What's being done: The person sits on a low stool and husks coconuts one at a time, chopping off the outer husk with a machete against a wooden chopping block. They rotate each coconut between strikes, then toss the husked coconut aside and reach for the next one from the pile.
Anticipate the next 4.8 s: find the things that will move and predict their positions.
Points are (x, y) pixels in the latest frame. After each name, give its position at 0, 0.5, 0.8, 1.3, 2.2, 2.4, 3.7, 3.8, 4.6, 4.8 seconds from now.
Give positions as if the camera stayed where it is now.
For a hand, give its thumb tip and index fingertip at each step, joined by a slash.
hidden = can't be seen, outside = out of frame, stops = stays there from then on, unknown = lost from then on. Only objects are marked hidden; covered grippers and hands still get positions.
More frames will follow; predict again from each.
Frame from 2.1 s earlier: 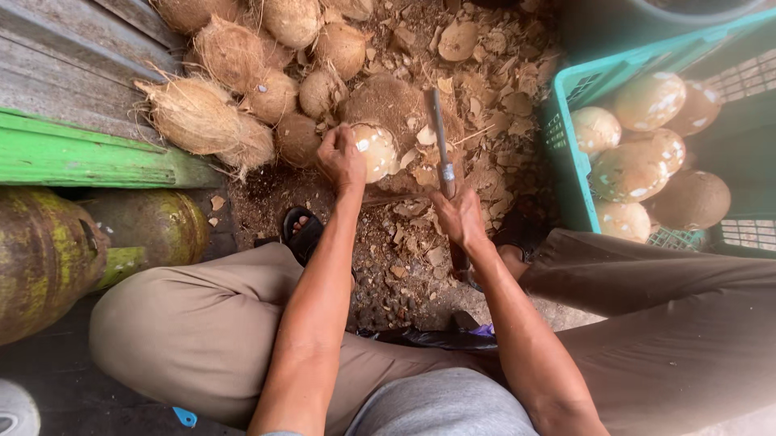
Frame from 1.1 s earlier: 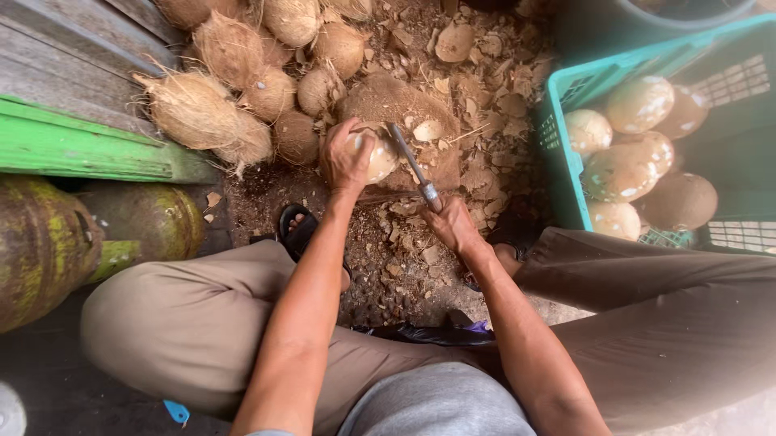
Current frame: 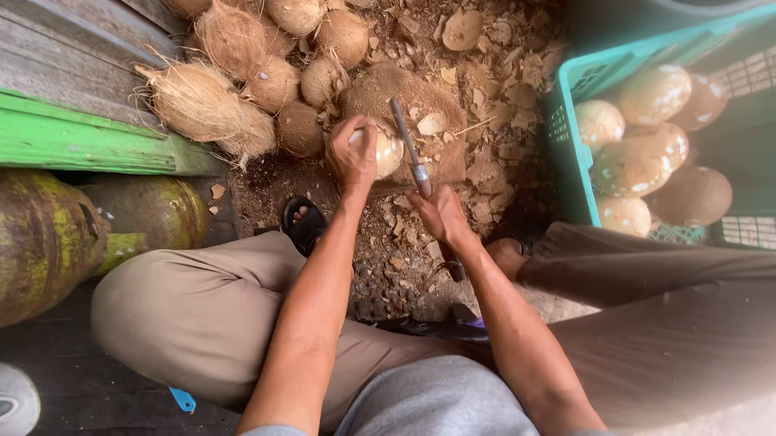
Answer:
pale partly shelled coconut: (375, 150) (373, 144) (371, 140) (368, 142) (365, 144) (367, 142) stops
machete with wooden handle: (420, 174) (419, 172) (421, 166) (416, 174) (458, 163) (455, 155) (434, 166) (435, 161) (430, 165) (420, 177)
left hand: (373, 121)/(369, 121) (358, 114)/(361, 121) (345, 111)/(354, 124) (342, 115)/(349, 125) (356, 108)/(350, 111) (352, 114)/(313, 127) (352, 101)/(354, 110) (350, 102)/(354, 114) (358, 104)/(355, 105) (362, 104)/(358, 111)
right hand: (410, 188)/(420, 206) (413, 180)/(422, 194) (406, 173)/(418, 193) (407, 191)/(407, 200) (446, 179)/(452, 195) (436, 169)/(449, 191) (421, 179)/(428, 196) (420, 175)/(432, 194) (412, 181)/(411, 191) (408, 189)/(419, 208)

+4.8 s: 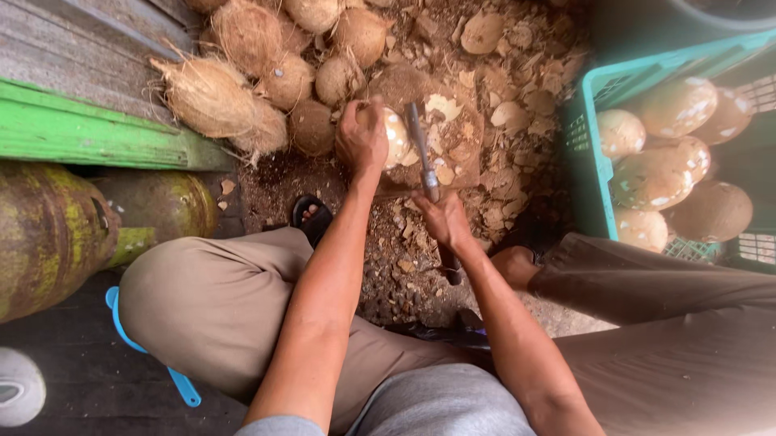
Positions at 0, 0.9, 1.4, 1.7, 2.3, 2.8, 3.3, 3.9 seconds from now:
machete with wooden handle: (430, 179) (445, 171) (464, 163) (442, 180) (432, 177) (427, 180) (442, 173) (432, 180)
left hand: (375, 104)/(371, 110) (383, 109)/(368, 104) (388, 113)/(379, 101) (373, 109)/(363, 99) (377, 115)/(366, 111) (378, 116)/(368, 105) (376, 114)/(365, 105) (365, 114)/(359, 111)
right hand: (418, 191)/(428, 211) (428, 178)/(436, 198) (443, 175)/(448, 193) (429, 195)/(427, 209) (413, 196)/(419, 210) (410, 201)/(424, 221) (419, 184)/(429, 204) (413, 194)/(417, 205)

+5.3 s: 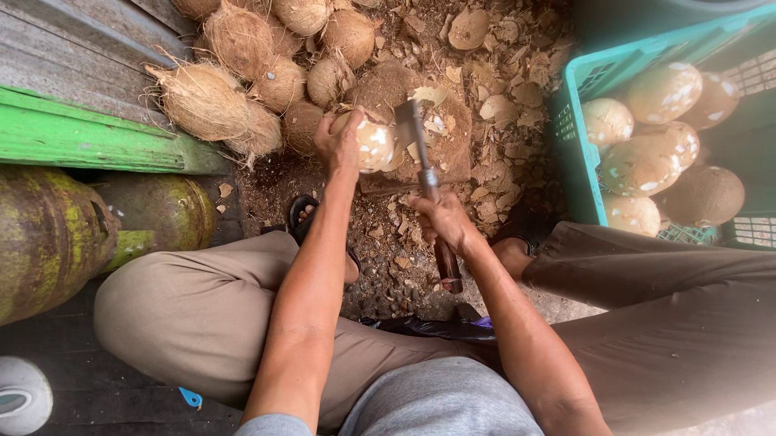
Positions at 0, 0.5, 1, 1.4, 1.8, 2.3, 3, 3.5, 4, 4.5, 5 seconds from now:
pale partly shelled coconut: (365, 144) (375, 142) (373, 141) (372, 144) (352, 138) (333, 124) (384, 141) stops
machete with wooden handle: (428, 178) (485, 153) (425, 174) (425, 180) (430, 181) (513, 126) (477, 153) (441, 167) (441, 171) (434, 173) (434, 169)
left hand: (363, 108)/(348, 121) (376, 102)/(367, 102) (375, 98)/(370, 112) (368, 99)/(368, 111) (333, 107)/(340, 115) (307, 86)/(319, 97) (386, 101)/(381, 110) (378, 101)/(385, 124) (380, 108)/(366, 106) (377, 102)/(383, 123) (381, 108)/(384, 123)
right hand: (412, 200)/(423, 215) (463, 167)/(470, 182) (411, 186)/(423, 203) (413, 185)/(415, 184) (416, 204)/(431, 215) (491, 144)/(497, 155) (456, 166)/(466, 172) (434, 180)/(437, 178) (433, 181)/(436, 188) (434, 182)/(432, 198) (424, 181)/(428, 200)

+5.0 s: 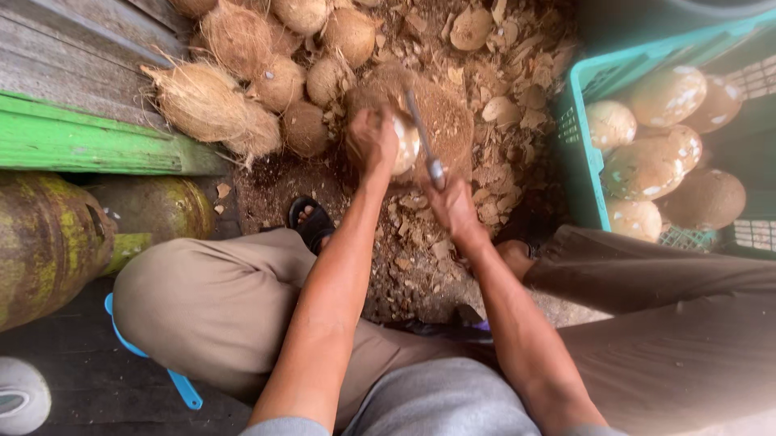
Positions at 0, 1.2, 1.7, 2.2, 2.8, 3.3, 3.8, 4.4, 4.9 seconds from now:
pale partly shelled coconut: (389, 143) (376, 140) stops
machete with wooden handle: (434, 168) (440, 165) (449, 158) (432, 164) (454, 149) (460, 152) (426, 165) (416, 168) (415, 177)
left hand: (382, 107)/(384, 122) (360, 104)/(367, 117) (362, 106)/(371, 123) (370, 105)/(372, 112) (371, 107)/(376, 109) (368, 114)/(368, 112) (374, 108)/(371, 113) (380, 104)/(368, 106) (380, 109)/(372, 112)
right hand: (424, 181)/(428, 200) (427, 179)/(436, 197) (432, 171)/(431, 188) (425, 187)/(427, 199) (427, 164)/(435, 178) (437, 167)/(449, 188) (411, 186)/(416, 194) (399, 187)/(405, 200) (401, 197)/(402, 206)

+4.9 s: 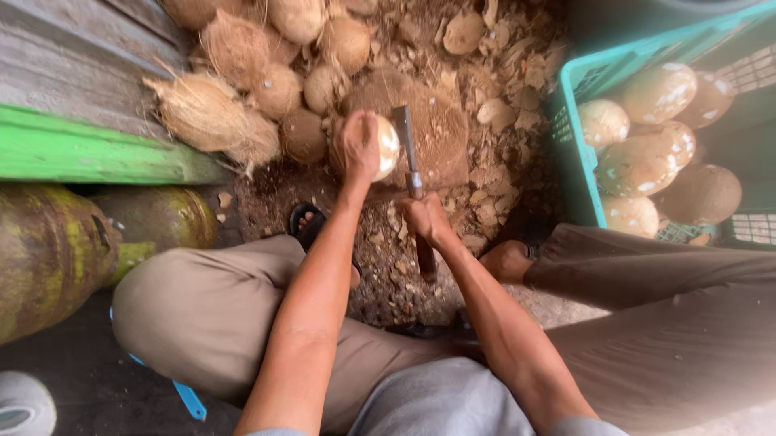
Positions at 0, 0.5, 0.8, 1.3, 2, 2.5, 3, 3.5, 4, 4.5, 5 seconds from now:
machete with wooden handle: (413, 180) (434, 177) (436, 164) (430, 177) (433, 171) (430, 178) (421, 177) (456, 155) (441, 175) (443, 168) (427, 176)
left hand: (377, 116)/(370, 119) (387, 116)/(369, 119) (367, 111)/(355, 123) (365, 112)/(357, 129) (368, 116)/(343, 116) (371, 121)/(354, 119) (366, 119)/(354, 119) (382, 124)/(366, 116) (382, 125)/(360, 119) (374, 116)/(371, 114) (370, 117)/(373, 128)
right hand: (400, 201)/(402, 210) (426, 198)/(440, 211) (422, 182)/(436, 201) (417, 197)/(422, 208) (416, 191)/(426, 203) (415, 187)/(424, 208) (407, 192)/(419, 201) (436, 182)/(440, 195) (428, 194)/(424, 199) (427, 188)/(438, 199) (413, 186)/(423, 201)

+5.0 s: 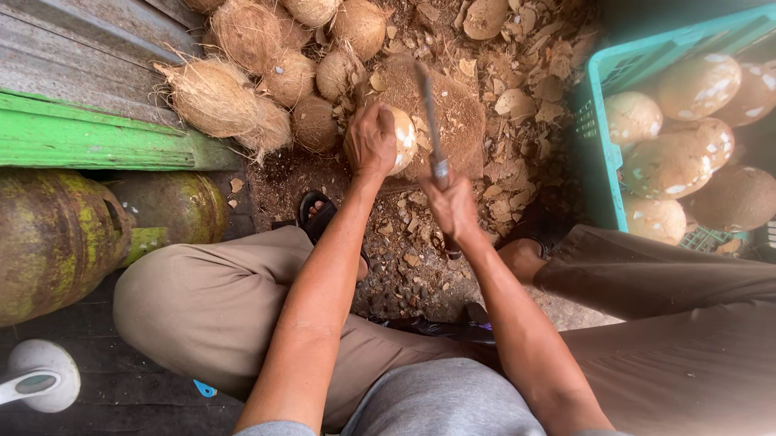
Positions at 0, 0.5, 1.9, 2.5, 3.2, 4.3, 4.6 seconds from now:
machete with wooden handle: (440, 168) (453, 179) (435, 176) (444, 171) (435, 177) (443, 172) (432, 175)
left hand: (383, 106)/(386, 117) (390, 112)/(389, 105) (378, 109)/(376, 111) (376, 114)/(376, 122) (375, 116)/(374, 122) (383, 111)/(373, 112) (384, 107)/(368, 104)
right hand: (425, 178)/(435, 194) (441, 193)/(455, 199) (419, 191)/(434, 204) (426, 183)/(438, 204) (422, 187)/(430, 204) (429, 179)/(437, 196) (422, 184)/(429, 201)

